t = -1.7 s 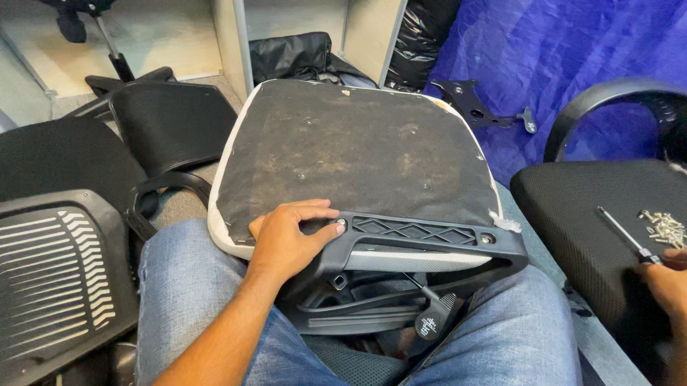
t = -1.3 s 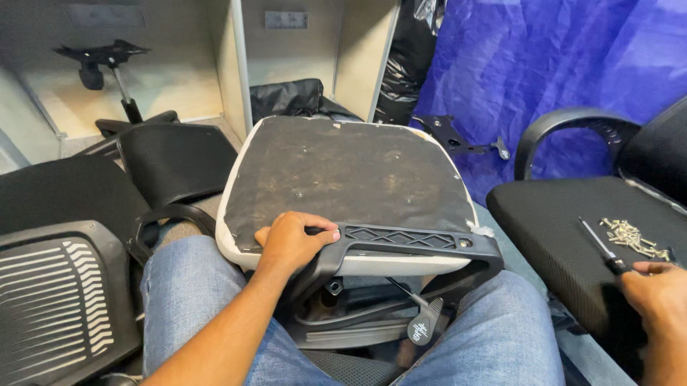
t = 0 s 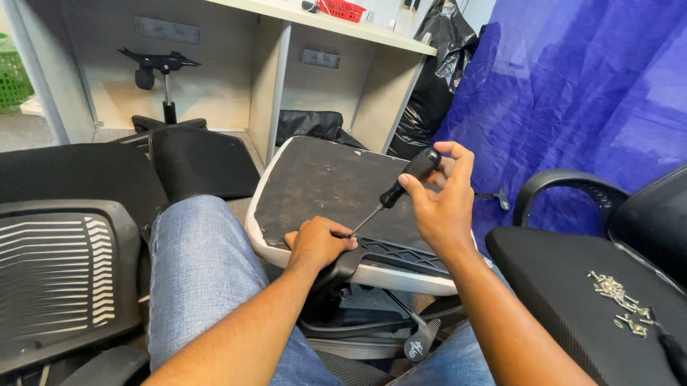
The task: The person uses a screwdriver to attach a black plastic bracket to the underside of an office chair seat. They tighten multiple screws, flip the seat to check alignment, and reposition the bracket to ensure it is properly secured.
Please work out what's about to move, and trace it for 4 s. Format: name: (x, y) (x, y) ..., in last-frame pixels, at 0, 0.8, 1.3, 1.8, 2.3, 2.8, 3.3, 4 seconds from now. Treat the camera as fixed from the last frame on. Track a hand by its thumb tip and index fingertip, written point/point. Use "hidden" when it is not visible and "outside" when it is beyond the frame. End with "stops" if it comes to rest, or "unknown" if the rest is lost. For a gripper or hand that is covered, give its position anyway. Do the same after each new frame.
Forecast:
black-handled screwdriver: (393, 194) (382, 193) (368, 193) (369, 190) (368, 189) (372, 191) stops
left hand: (355, 246)/(350, 234) (357, 246)/(356, 233) (351, 256)/(350, 244) (355, 248)/(348, 237) (356, 247)/(349, 239) (356, 248)/(349, 239) (355, 249)/(349, 239) (353, 260)/(348, 237)
right hand: (403, 176)/(438, 146) (382, 177)/(396, 138) (371, 177)/(370, 132) (375, 159)/(379, 122) (370, 159)/(369, 121) (373, 163)/(375, 122) (372, 164)/(373, 125) (374, 161)/(372, 133)

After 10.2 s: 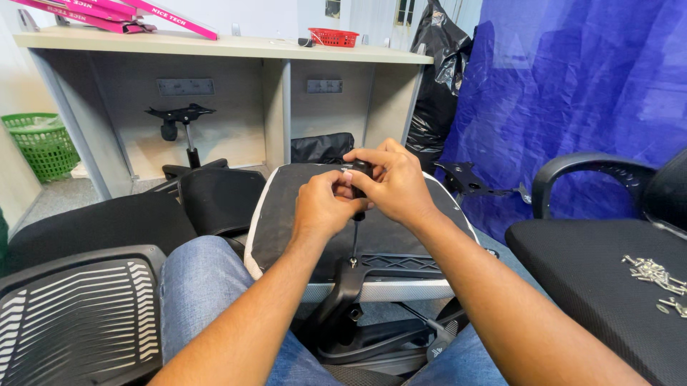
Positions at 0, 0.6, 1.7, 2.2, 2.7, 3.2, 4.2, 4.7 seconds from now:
left hand: (370, 204)/(351, 189) (371, 207)/(355, 193) (364, 204)/(363, 190) (368, 205)/(363, 190) (372, 208)/(358, 196) (373, 217)/(361, 198) (368, 212)/(364, 199) (368, 217)/(362, 203)
right hand: (349, 177)/(350, 157) (348, 180)/(355, 160) (357, 173)/(354, 153) (365, 167)/(356, 150) (362, 169)/(365, 154) (354, 178)/(359, 158) (362, 175)/(355, 149) (359, 170)/(358, 156)

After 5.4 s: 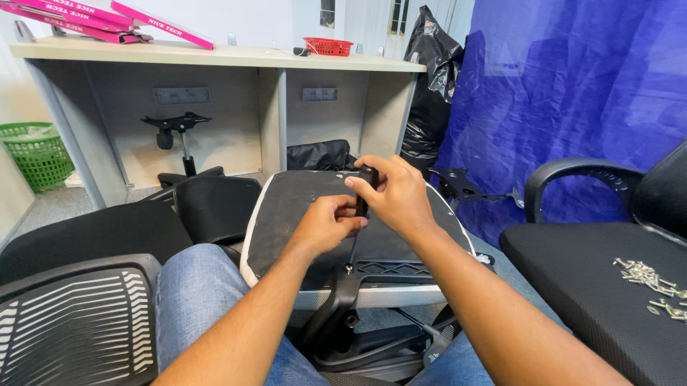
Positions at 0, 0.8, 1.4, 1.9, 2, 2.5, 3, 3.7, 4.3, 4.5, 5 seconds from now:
black-handled screwdriver: (361, 214) (576, 250) (609, 294) stops
black-handled screwdriver: hidden hidden outside (648, 269) (633, 257) (543, 184) (370, 221) (359, 218) stops
left hand: (364, 223)/(364, 207) (354, 275)/(346, 271) (346, 272)/(345, 266) (345, 274)/(344, 267) (345, 273)/(344, 268) (343, 276)/(343, 264) (341, 273)/(345, 263) (342, 267)/(346, 262) (340, 268)/(345, 264) (335, 269)/(346, 262) (332, 270)/(346, 263)
right hand: (348, 185)/(359, 163) (592, 267)/(616, 270) (675, 310)/outside unknown

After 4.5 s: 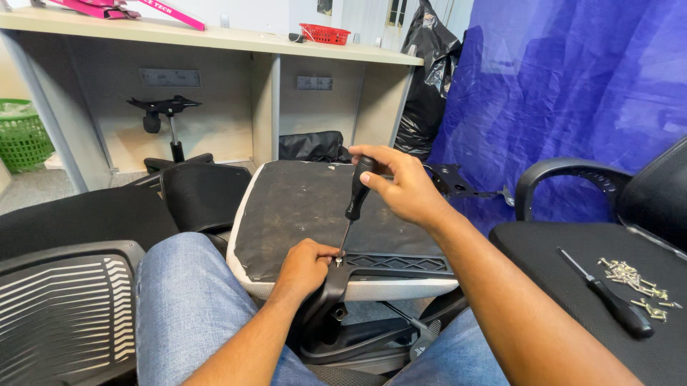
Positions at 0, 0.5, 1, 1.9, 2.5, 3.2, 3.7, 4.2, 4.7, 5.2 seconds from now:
left hand: (328, 257)/(339, 251) (325, 258)/(339, 252) (329, 257)/(339, 252) (337, 257)/(340, 253) (362, 221)/(342, 204) (356, 222)/(342, 199) (347, 215)/(347, 196) (340, 251)/(343, 238) stops
right hand: (363, 178)/(352, 148) (352, 182)/(349, 160) (342, 175)/(358, 157) (344, 180)/(335, 154) (333, 179)/(345, 162) (331, 180)/(339, 159) (340, 175)/(330, 148) (333, 182)/(340, 155) (355, 174)/(344, 146) (339, 173)/(349, 154)

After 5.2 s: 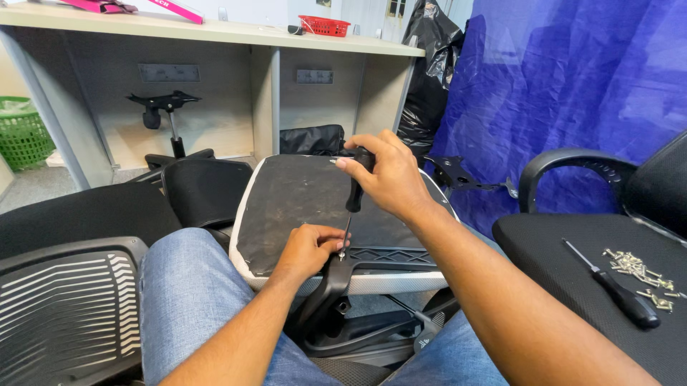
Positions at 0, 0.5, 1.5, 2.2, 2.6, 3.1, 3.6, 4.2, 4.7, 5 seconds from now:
left hand: (342, 243)/(346, 235) (340, 241)/(345, 232) (334, 253)/(340, 248) stops
right hand: (339, 166)/(349, 147) (347, 167)/(340, 136) (349, 188)/(332, 155) (343, 169)/(337, 141) (330, 179)/(335, 157) (337, 165)/(330, 148) (346, 156)/(337, 138) (345, 155)/(341, 142) (334, 162)/(340, 150) (342, 164)/(342, 142)

